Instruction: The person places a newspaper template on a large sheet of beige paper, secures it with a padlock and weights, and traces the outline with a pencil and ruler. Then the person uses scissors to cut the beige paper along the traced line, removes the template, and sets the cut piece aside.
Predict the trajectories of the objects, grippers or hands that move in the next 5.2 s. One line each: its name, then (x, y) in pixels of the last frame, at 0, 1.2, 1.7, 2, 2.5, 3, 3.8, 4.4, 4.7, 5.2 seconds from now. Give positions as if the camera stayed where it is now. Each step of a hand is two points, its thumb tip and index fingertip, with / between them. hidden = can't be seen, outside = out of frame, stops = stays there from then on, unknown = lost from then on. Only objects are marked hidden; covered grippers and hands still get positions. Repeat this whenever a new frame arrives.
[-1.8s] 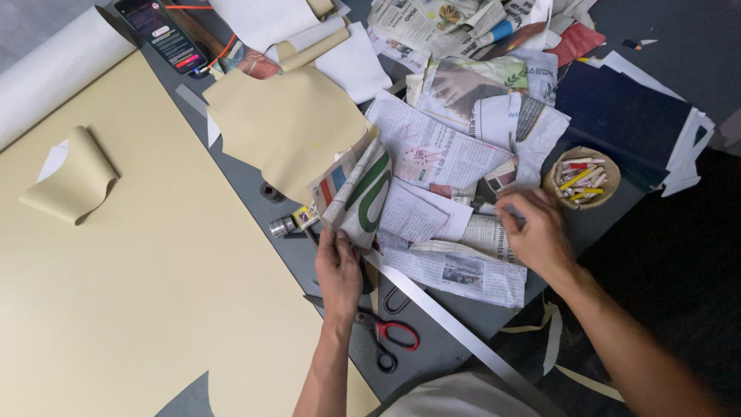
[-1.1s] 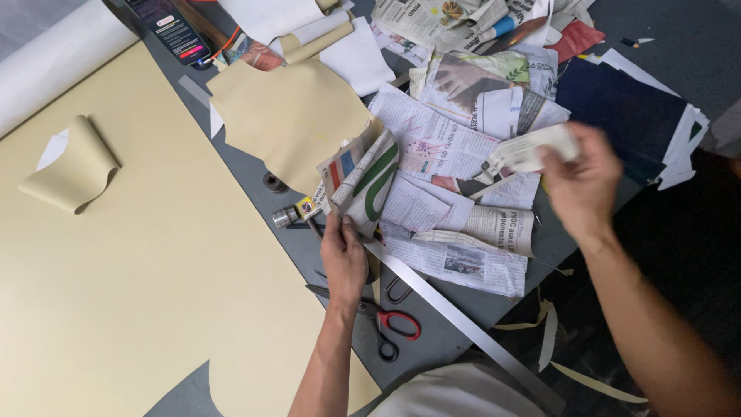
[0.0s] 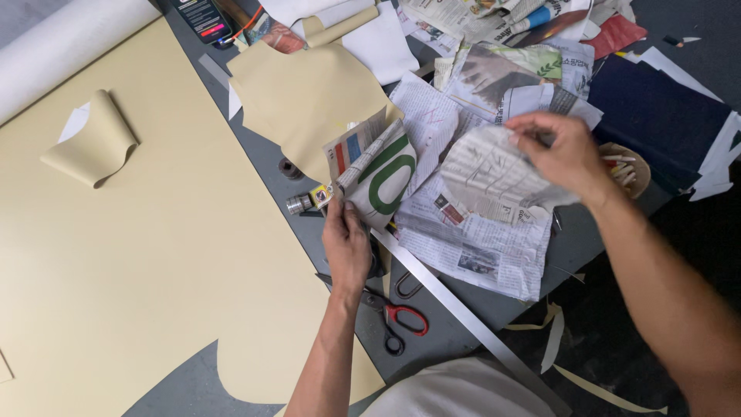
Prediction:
rounded newspaper template: (500, 174) (292, 297) (247, 334) (238, 326) (248, 331) (244, 313) (247, 309) (256, 305) stops
folded newspaper sheets with red ad: (373, 168) (411, 173) stops
left hand: (350, 203)/(356, 191) (341, 308)/(338, 293) (288, 348)/(269, 333) (270, 358)/(248, 335) (277, 352)/(259, 347) (273, 358)/(268, 345) (284, 358)/(269, 316) stops
right hand: (512, 144)/(506, 129) (336, 242)/(331, 227) (303, 281)/(293, 256) (290, 278)/(277, 250) (310, 290)/(296, 282) (301, 270)/(288, 268) (327, 321)/(316, 272) (335, 322)/(331, 263) stops

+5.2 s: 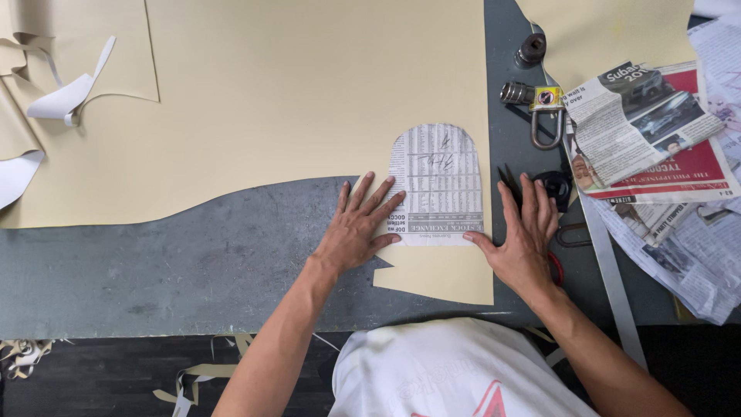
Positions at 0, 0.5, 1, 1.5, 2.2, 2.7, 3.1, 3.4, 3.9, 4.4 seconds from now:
rounded newspaper template: (437, 185) (443, 182) (425, 200) (397, 200) (415, 193) (405, 239) (404, 236) (414, 206) (419, 228) (429, 235)
left hand: (399, 241)/(403, 195) (433, 210)/(413, 175) (426, 253)/(444, 190) (429, 240)/(410, 204) (424, 227)/(420, 201) (424, 254)/(420, 239) (426, 255)/(423, 236) (421, 235)/(420, 211) (438, 269)/(440, 232) (437, 296)/(441, 248)
right hand: (467, 239)/(504, 185) (458, 248)/(485, 195) (486, 245)/(489, 221) (437, 254)/(430, 228) outside unknown

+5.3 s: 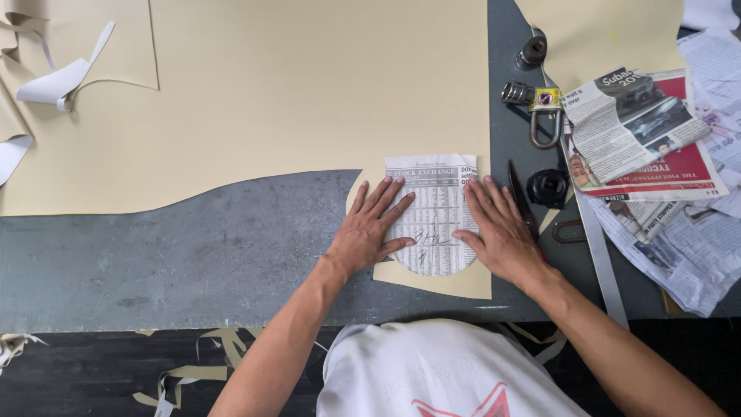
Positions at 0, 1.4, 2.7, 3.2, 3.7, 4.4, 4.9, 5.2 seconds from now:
rounded newspaper template: (431, 214) (437, 204) stops
left hand: (415, 248)/(412, 195) (418, 251)/(415, 185) (465, 223)/(457, 177) (454, 253)/(470, 168) (456, 253)/(474, 166) stops
right hand: (455, 237)/(470, 185) (458, 232)/(470, 166) (462, 236)/(474, 171) (469, 229)/(482, 166) (521, 192)/(542, 148) (525, 198)/(545, 154) (518, 129)/(532, 89) (511, 109)/(516, 79)

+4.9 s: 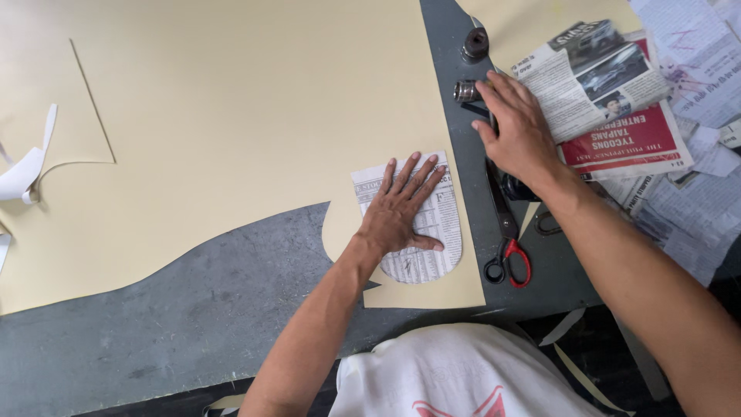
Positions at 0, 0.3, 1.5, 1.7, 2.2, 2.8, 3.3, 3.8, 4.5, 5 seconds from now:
shiny metal socket weight: (468, 91) (464, 93) (480, 212) (478, 209) (451, 230) (464, 241) stops
dark round metal weight: (476, 44) (476, 44) (476, 44) (476, 44) (476, 44) (472, 37) (458, 125) (458, 181) stops
rusty brown padlock: (552, 222) (552, 222) (552, 222) (552, 222) (552, 222) (552, 222) (552, 222) (552, 222) (552, 222) (575, 246)
left hand: (439, 263)/(442, 170) (437, 262)/(443, 169) (436, 260)/(441, 167) (436, 260)/(441, 167) (432, 262)/(440, 165) (430, 228)/(440, 164) (425, 219)/(440, 160) (427, 224)/(408, 161) (413, 283)/(387, 233) (408, 281)/(382, 229)
right hand: (478, 127)/(483, 85) (468, 107)/(466, 77) (474, 225)/(478, 201) (471, 222)/(477, 199) (449, 245)/(446, 219) (464, 76)/(454, 45) (454, 140)/(451, 113) (467, 181)/(463, 153) (571, 247)/(570, 226) (586, 257)/(588, 242)

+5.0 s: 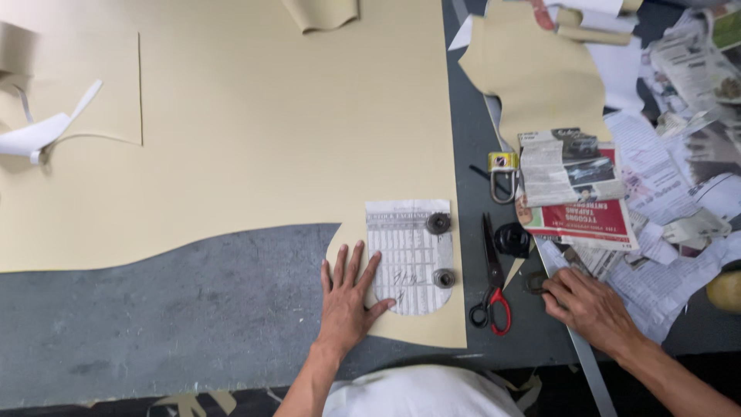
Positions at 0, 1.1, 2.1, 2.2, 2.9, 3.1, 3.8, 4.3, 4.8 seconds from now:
rusty brown padlock: (541, 284) (389, 257) (412, 266) stops
long metal ruler: (588, 365) (588, 365) hidden hidden (622, 331) (589, 256) (607, 273) (553, 276) (247, 221)
yellow pencil: hidden hidden hidden hidden hidden hidden (575, 242) (575, 242) (552, 224)
left hand: (395, 308)/(378, 254) (390, 307)/(372, 256) (384, 284)/(377, 253) (383, 278)/(376, 250) (374, 289)/(367, 265) (371, 286)/(364, 262) (524, 303)/(540, 280) (458, 275)/(502, 250) (237, 241)/(239, 211)
right hand: (548, 299)/(549, 285) (406, 264)/(405, 241) (544, 275)/(545, 266) (547, 277)/(553, 260) (568, 240)/(575, 213) (571, 270)/(578, 239) (658, 392)/(664, 380) (541, 266)/(539, 252) (561, 258)/(560, 242)

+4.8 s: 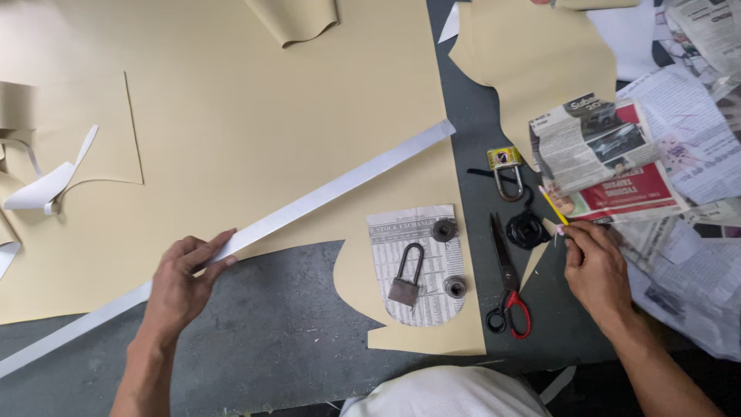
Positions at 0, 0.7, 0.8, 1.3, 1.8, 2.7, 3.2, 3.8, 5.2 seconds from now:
long metal ruler: (226, 248) (225, 246) (227, 244) (244, 229) (246, 223) (247, 216) stops
yellow pencil: (556, 208) (455, 264) (447, 263) (486, 214) (473, 215) (475, 212) (476, 208) (479, 204) (483, 207)
left hand: (234, 262)/(234, 233) (256, 249)/(261, 225) (258, 249)/(264, 225) (272, 243)/(273, 220) (275, 235)/(273, 219) (276, 228)/(277, 213) (278, 227)/(277, 214) (276, 226)/(277, 215) (359, 213)/(338, 214)
right hand: (569, 243)/(566, 227) (444, 263)/(455, 228) (433, 259)/(441, 223) (471, 200)/(475, 180) (459, 202)/(458, 182) (462, 201)/(461, 187) stops

